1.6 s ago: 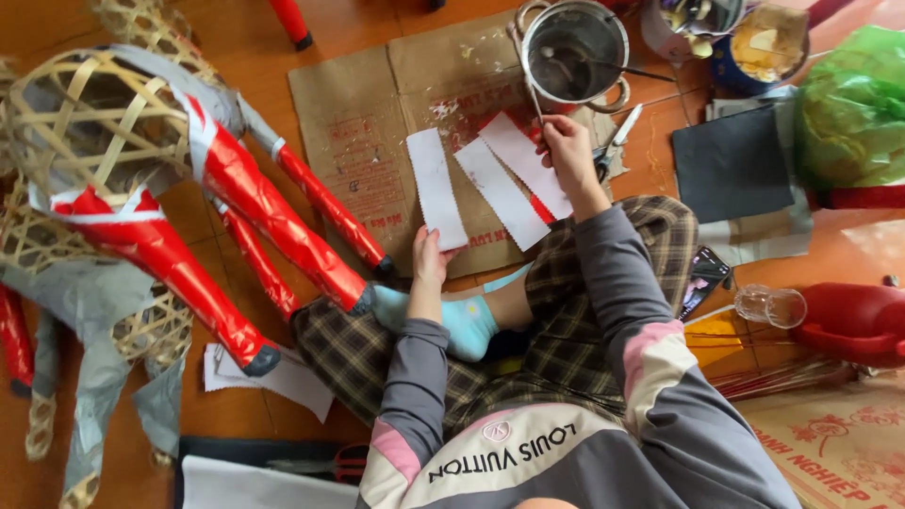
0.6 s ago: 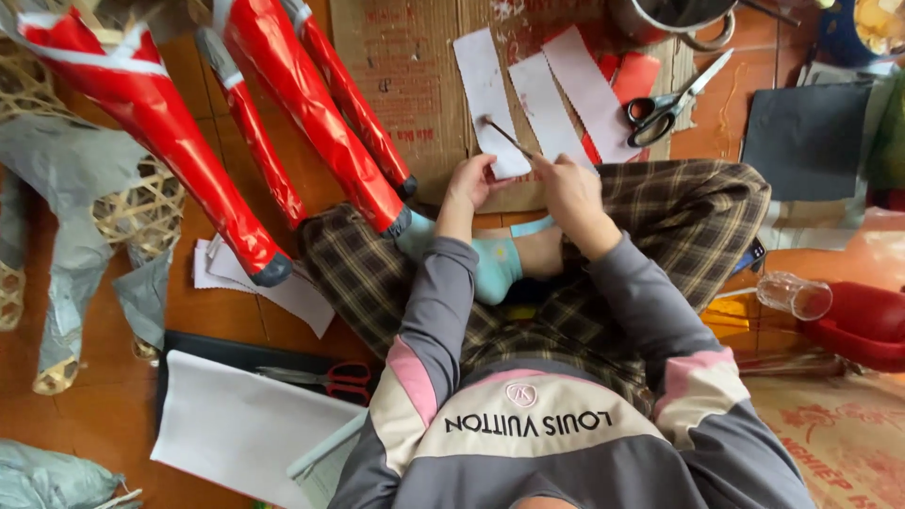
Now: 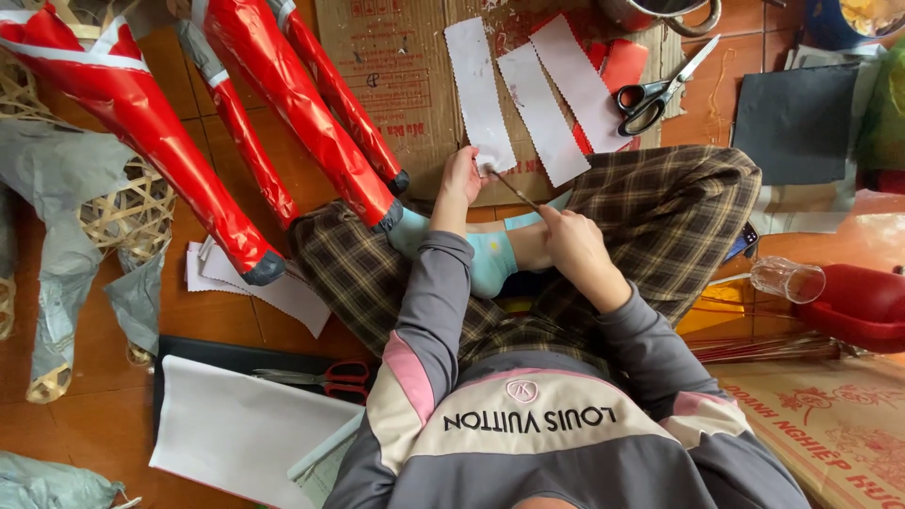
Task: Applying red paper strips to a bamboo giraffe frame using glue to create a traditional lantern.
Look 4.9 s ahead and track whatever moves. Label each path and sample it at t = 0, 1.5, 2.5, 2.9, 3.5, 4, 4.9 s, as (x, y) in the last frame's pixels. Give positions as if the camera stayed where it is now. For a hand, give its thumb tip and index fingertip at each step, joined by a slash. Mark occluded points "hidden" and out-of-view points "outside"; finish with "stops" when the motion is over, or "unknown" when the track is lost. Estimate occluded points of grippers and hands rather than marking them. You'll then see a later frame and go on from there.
thin glue brush: (515, 189) (514, 124) (517, 91) (530, 60) (688, 34) stops
red paper strip with white back: (479, 95) (486, 113) (478, 114) (484, 118) (509, 118) (396, 201) (117, 20)
left hand: (478, 143)/(480, 146) (489, 182)/(490, 176) (485, 185)/(484, 182) (492, 184)/(487, 185) (476, 163)/(480, 161) (320, 256)/(311, 246) outside
right hand: (553, 230)/(542, 210) (551, 146)/(529, 138) (552, 123)/(536, 119) (549, 93)/(540, 73) (611, 88)/(571, 60) (467, 162)/(472, 152) outside

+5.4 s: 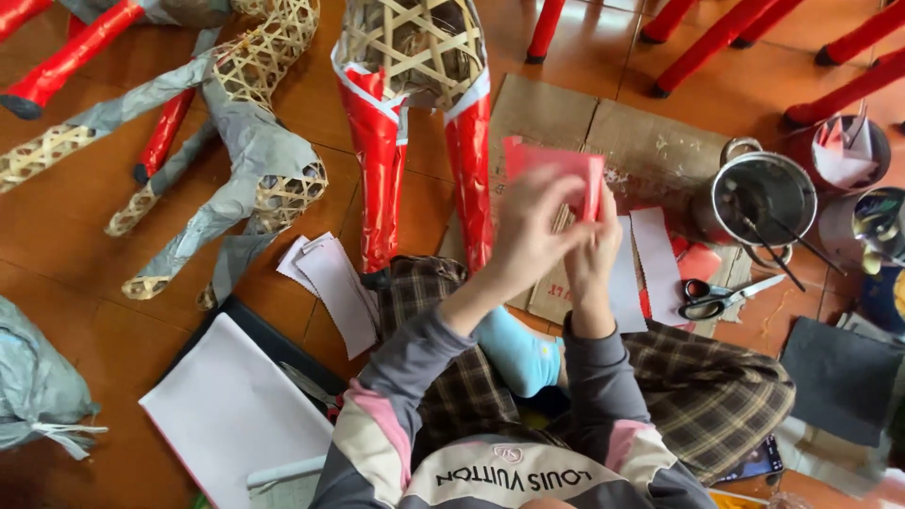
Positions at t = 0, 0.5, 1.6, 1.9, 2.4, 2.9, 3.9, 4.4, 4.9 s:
bamboo animal frame with red legs: (417, 78) (429, 99) (417, 101) (416, 96) (412, 94) stops
red paper strip with white back: (554, 173) (544, 154) (464, 142) (463, 139) (465, 142) (466, 138) (467, 124) (463, 127) (456, 124)
left hand: (586, 215)/(571, 178) (484, 230)/(481, 216) (444, 151)/(418, 128) (449, 152)/(435, 135) (458, 132)/(454, 125) (490, 139)/(437, 104) (477, 159)/(430, 104) (485, 226)/(458, 196) (488, 227)/(465, 198)
right hand: (579, 200)/(577, 187) (554, 155)/(540, 166) (497, 141)/(495, 109) (505, 143)/(507, 108) (486, 156)/(509, 104) (504, 133)/(503, 102) (497, 117)/(488, 127) (491, 105)/(494, 105) (484, 112)/(474, 82)

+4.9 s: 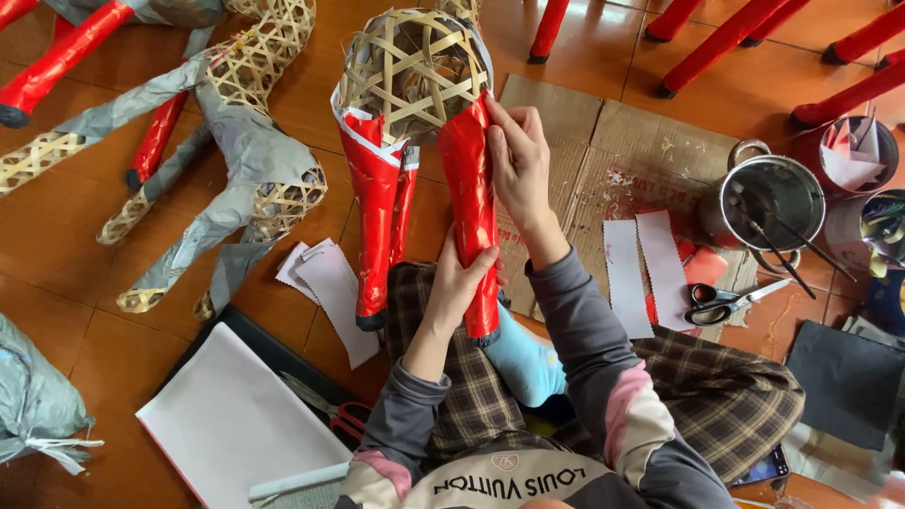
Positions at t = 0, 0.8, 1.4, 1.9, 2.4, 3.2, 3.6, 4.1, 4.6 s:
bamboo animal frame with red legs: (414, 107) (416, 112) (401, 113) (387, 95) stops
thin glue brush: (782, 259) (782, 259) (782, 259) (782, 259) (782, 259) (763, 219) (710, 237) (614, 235) (599, 303)
red paper strip with white back: (465, 136) (468, 139) (437, 109) stops
red paper strip with white back: (626, 279) (626, 279) (626, 279) (606, 264) (598, 260) (586, 262) (583, 261) (580, 260) (582, 252)
left hand: (499, 244)/(474, 212) (495, 256)/(477, 212) (452, 253)/(475, 234) (568, 284)/(573, 283) (567, 284)/(567, 285) (567, 296)/(561, 279) (566, 292)/(561, 282) (561, 296)/(557, 288) (541, 290)/(551, 276)
right hand: (497, 127)/(487, 96) (499, 108)/(500, 88) (585, 225)/(583, 216) (608, 303)/(611, 297) (571, 314)/(584, 303) (771, 260)/(769, 248) (724, 265)/(708, 257) (636, 273)/(628, 254) (639, 304)/(627, 299)

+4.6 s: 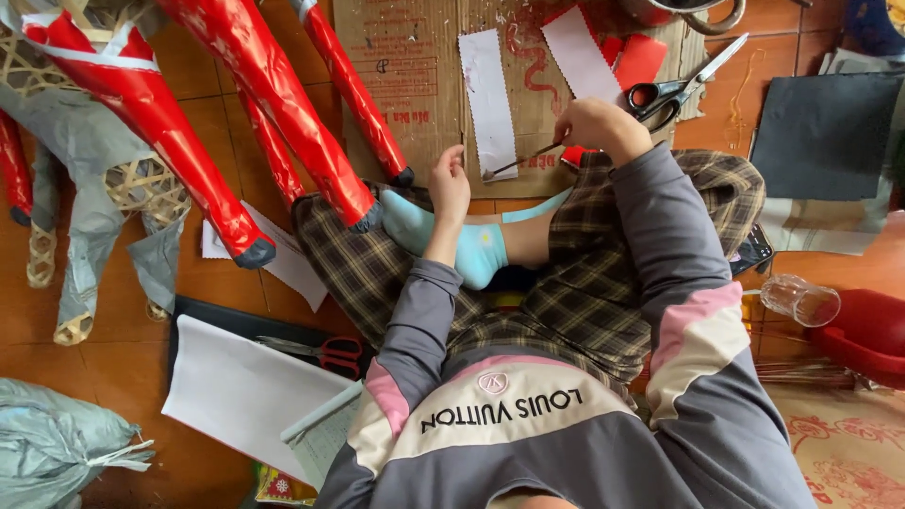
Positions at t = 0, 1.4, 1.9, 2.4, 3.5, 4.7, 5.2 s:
bamboo animal frame with red legs: (156, 25) (156, 25) (156, 25) (156, 25) (156, 25) outside outside
thin glue brush: (526, 157) (522, 47) (626, 22) (727, 5) stops
red paper strip with white back: (488, 105) (483, 113) (457, 114) (394, 158) (61, 52) (97, 50) (91, 45)
left hand: (458, 168)/(464, 147) (504, 205)/(489, 181) (464, 160)/(459, 160) (337, 201)/(329, 199) outside outside/(7, 63) outside/(30, 67)
right hand: (568, 142)/(556, 141) (562, 66)/(555, 59) (644, 34)/(626, 35) (433, 164)/(429, 139) outside outside/(185, 44) (173, 2)/outside

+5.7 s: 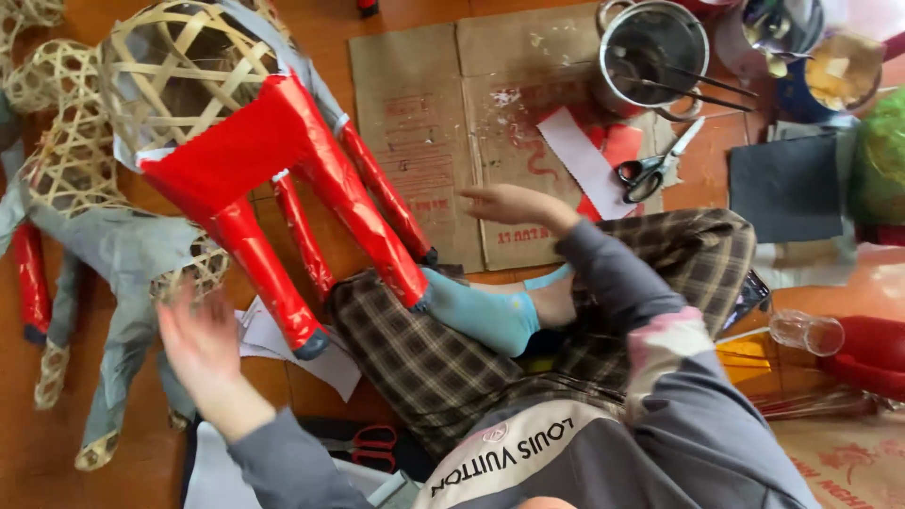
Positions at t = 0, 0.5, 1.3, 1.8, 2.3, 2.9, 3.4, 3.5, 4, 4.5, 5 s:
thin glue brush: (696, 96) (696, 96) (696, 96) (696, 96) (696, 96) (696, 96) (696, 96) (696, 96) (697, 99) (637, 82) (630, 87)
red paper strip with white back: (585, 163) (588, 154) (526, 252) (531, 260) (534, 249) (552, 202) (565, 208) (567, 197) (527, 187) (529, 192) (517, 180)
red paper strip with white back: (614, 237) (614, 237) (549, 238) (546, 249) (532, 230) (575, 262) (575, 220) (576, 204) (545, 188) stops
left hand: (166, 307)/(191, 280) (506, 277)/(520, 264) (504, 218)/(512, 217) (538, 226)/(518, 224) (519, 225)/(521, 209) (561, 235)/(555, 198) (545, 250)/(535, 218) (535, 242)/(527, 219) (517, 230)/(508, 218) (510, 230)/(506, 222) (513, 222)/(507, 217)
right hand: (474, 212)/(462, 197) (593, 171)/(618, 148) (528, 267)/(534, 244) (555, 202)/(552, 182) (569, 199)/(573, 194) (566, 193)/(562, 173) (604, 165)/(598, 157) (610, 151)/(604, 138) (678, 88)/(676, 93) (677, 122)/(670, 112) (657, 115)/(644, 112)

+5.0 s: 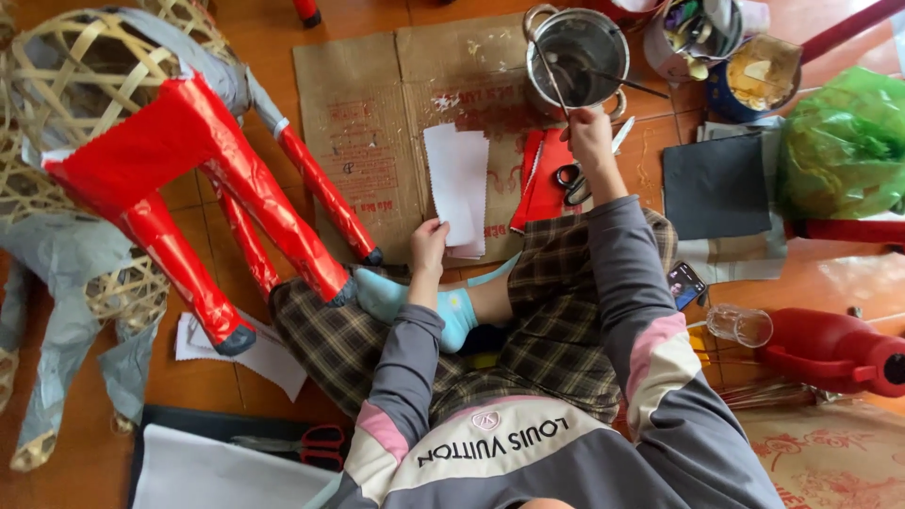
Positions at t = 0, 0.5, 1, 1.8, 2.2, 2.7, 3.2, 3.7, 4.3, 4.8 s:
thin glue brush: (557, 91) (467, 160) (485, 187) (499, 206) (465, 144) (477, 159) (467, 166) (504, 217) (552, 118) (548, 95)
red paper strip with white back: (450, 184) (451, 185) (450, 181) (445, 175) (452, 182) (451, 189) (453, 186) (449, 179) (442, 190) (427, 183)
left hand: (447, 225)/(443, 220) (450, 235)/(436, 218) (439, 240)/(446, 223) (460, 255)/(459, 234) (471, 260)/(461, 240) (471, 266)/(461, 243) (471, 266)/(461, 244) (469, 260)/(459, 236) (456, 248)/(450, 242) (427, 228)/(426, 226)
right hand: (575, 118)/(564, 115) (503, 170)/(486, 160) (526, 180)/(518, 178) (535, 191)/(532, 190) (501, 159)/(499, 155) (517, 166)/(512, 167) (503, 171)/(499, 170) (540, 198)/(535, 196) (565, 117)/(544, 116) (541, 131)/(547, 112)

